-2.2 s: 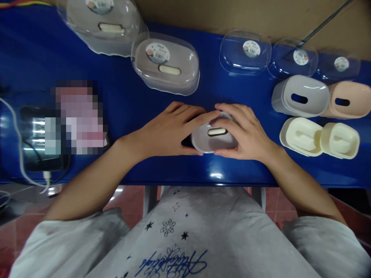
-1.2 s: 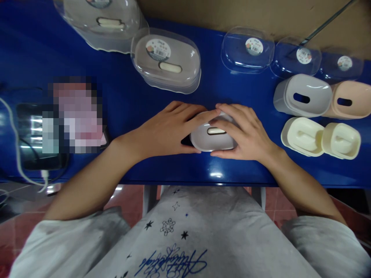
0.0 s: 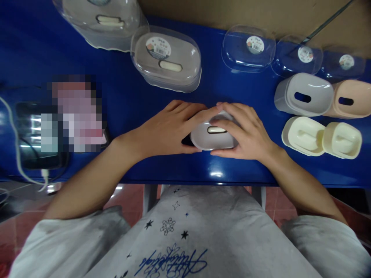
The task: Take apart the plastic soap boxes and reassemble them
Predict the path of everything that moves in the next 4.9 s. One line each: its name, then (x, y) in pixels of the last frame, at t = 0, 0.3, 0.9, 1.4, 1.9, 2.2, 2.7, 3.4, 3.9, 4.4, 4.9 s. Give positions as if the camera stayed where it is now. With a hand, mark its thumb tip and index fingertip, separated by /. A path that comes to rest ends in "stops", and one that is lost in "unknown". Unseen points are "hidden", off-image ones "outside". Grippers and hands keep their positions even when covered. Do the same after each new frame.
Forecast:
gray soap dish with cream base: (214, 130) (215, 129) (215, 128) (213, 127) (213, 127) (213, 126) (209, 112) (207, 111) (210, 113) (211, 114) (212, 125)
clear lid with sticker: (249, 49) (249, 49) (249, 49) (249, 49) (249, 49) (249, 49) (249, 49) (249, 49) (249, 49) (243, 67) (242, 80)
left hand: (206, 148)/(219, 110) (206, 149)/(220, 107) (207, 144)/(217, 108) (205, 145)/(222, 108) (206, 146)/(219, 107) (206, 147)/(218, 107) (198, 133)/(210, 106) (190, 125)/(201, 108) (190, 130)/(208, 113) (191, 130)/(208, 112) (196, 145)/(211, 112)
right hand: (211, 151)/(209, 125) (211, 152)/(210, 122) (212, 150)/(210, 122) (212, 145)/(207, 124) (211, 146)/(206, 123) (211, 146)/(205, 123) (216, 139)/(211, 117) (237, 104)/(240, 74) (240, 90)/(254, 50) (236, 99)/(246, 66) (235, 103)/(250, 72)

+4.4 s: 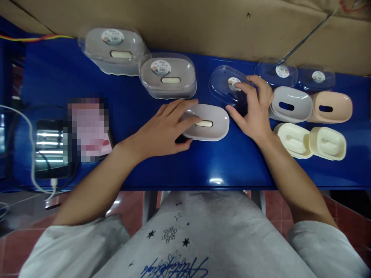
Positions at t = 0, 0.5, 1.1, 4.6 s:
gray soap dish with cream base: (205, 124) (207, 133) (205, 124) (215, 127)
clear lid with sticker: (230, 85) (230, 95) (207, 119) (216, 123)
left hand: (188, 138)/(203, 122) (193, 151)/(205, 122) (197, 146)/(196, 92) (201, 140)/(206, 116)
right hand: (227, 110)/(233, 84) (227, 114)/(237, 88) (218, 137)/(218, 115) (227, 144)/(223, 122)

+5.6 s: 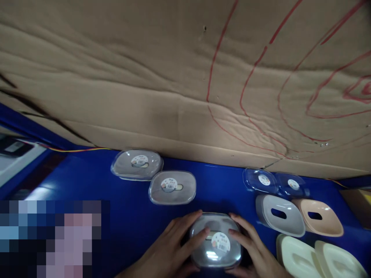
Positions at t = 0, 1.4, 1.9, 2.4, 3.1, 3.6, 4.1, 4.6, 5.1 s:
gray soap dish with cream base: (214, 242) (218, 178) stops
clear lid with sticker: (216, 239) (218, 175) stops
cream soap box base: (299, 258) (299, 258) (294, 264) (210, 242) (210, 233) (206, 238) (203, 253) (220, 250) (219, 248)
gray slotted soap dish: (281, 215) (281, 215) (281, 215) (276, 212) (256, 221) (240, 232) (228, 237) (226, 253) (221, 250)
left hand: (193, 260)/(208, 231) (182, 220)/(189, 200) (188, 233)/(198, 221) (199, 267)/(210, 247) (190, 245)/(198, 227) (197, 253)/(203, 220) (201, 268)/(210, 228) (200, 266)/(213, 233) (198, 260)/(210, 238)
right hand: (231, 265)/(227, 233) (267, 217)/(266, 189) outside/(273, 255) (266, 228)/(264, 206) (258, 238)/(257, 207) (243, 252)/(245, 223) (234, 270)/(232, 233) outside/(225, 253) (230, 270)/(216, 249)

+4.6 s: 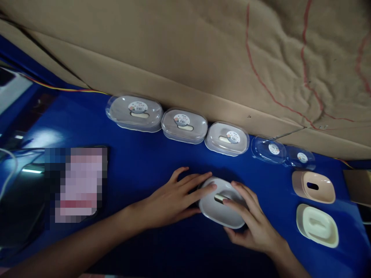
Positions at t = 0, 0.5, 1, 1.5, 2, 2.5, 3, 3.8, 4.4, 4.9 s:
cream soap box base: (220, 199) (218, 198) (219, 197) (217, 195) (219, 195) (216, 197) hidden hidden (232, 186) (264, 167)
gray slotted soap dish: (223, 202) (218, 200) (220, 199) (218, 198) (220, 200) (219, 201) (218, 200) (218, 200) (232, 189) (264, 165)
clear lid with sticker: (269, 150) (269, 150) (269, 150) (251, 173) (222, 197) (220, 198) (219, 197) (219, 197) (234, 187) (266, 163)
left hand: (200, 208)/(215, 186) (198, 204)/(211, 189) (199, 207)/(211, 190) (197, 205)/(209, 184) (202, 209)/(210, 172) (201, 208)/(212, 176) (199, 204)/(216, 186) (201, 202)/(214, 184) (200, 202)/(213, 184) (198, 200)/(211, 185)
right hand: (229, 220)/(224, 202) (224, 214)/(215, 198) (254, 176)/(268, 154) (246, 185)/(256, 161) (225, 221)/(224, 194) (218, 222)/(217, 196) (216, 218)/(213, 197) (214, 216)/(211, 194) (231, 201)/(232, 183) (257, 175)/(269, 160)

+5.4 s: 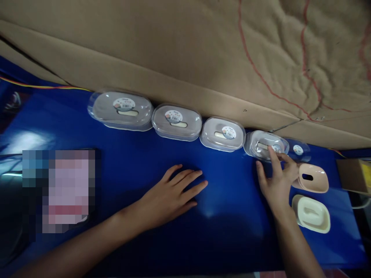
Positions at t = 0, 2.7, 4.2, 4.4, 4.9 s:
cream soap box base: (312, 214) (270, 212) (210, 205) (210, 204) (213, 201)
peach slotted soap dish: (310, 178) (310, 178) (240, 173) (240, 174) (236, 172)
left hand: (196, 199)/(207, 184) (197, 201)/(208, 186) (199, 219)/(197, 201) (198, 220)/(202, 198) (199, 215)/(208, 191)
right hand: (258, 163)/(270, 147) (270, 206)/(285, 197) (235, 189)/(231, 181) (246, 188)/(252, 173) (235, 188)/(246, 162)

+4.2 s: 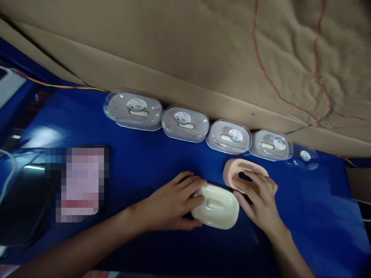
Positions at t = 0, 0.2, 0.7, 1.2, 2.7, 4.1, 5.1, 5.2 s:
cream soap box base: (215, 206) (215, 206) (218, 203) (204, 190) (219, 189) (217, 190) (215, 187) (215, 188)
peach slotted soap dish: (246, 176) (245, 177) (241, 175) (231, 182) (220, 192) (218, 192) (215, 189) (215, 190)
left hand: (203, 220)/(201, 202) (202, 221)/(207, 199) (204, 216)/(212, 192) (204, 200)/(207, 173) (205, 200)/(208, 172) (201, 199)/(210, 176) (197, 201)/(213, 181) (199, 203)/(214, 185)
right hand: (239, 192)/(236, 183) (251, 191)/(257, 177) (239, 191)/(252, 166) (230, 201)/(241, 172) (224, 211)/(226, 182) (221, 207)/(221, 183) (224, 204)/(224, 179) (224, 204)/(224, 179)

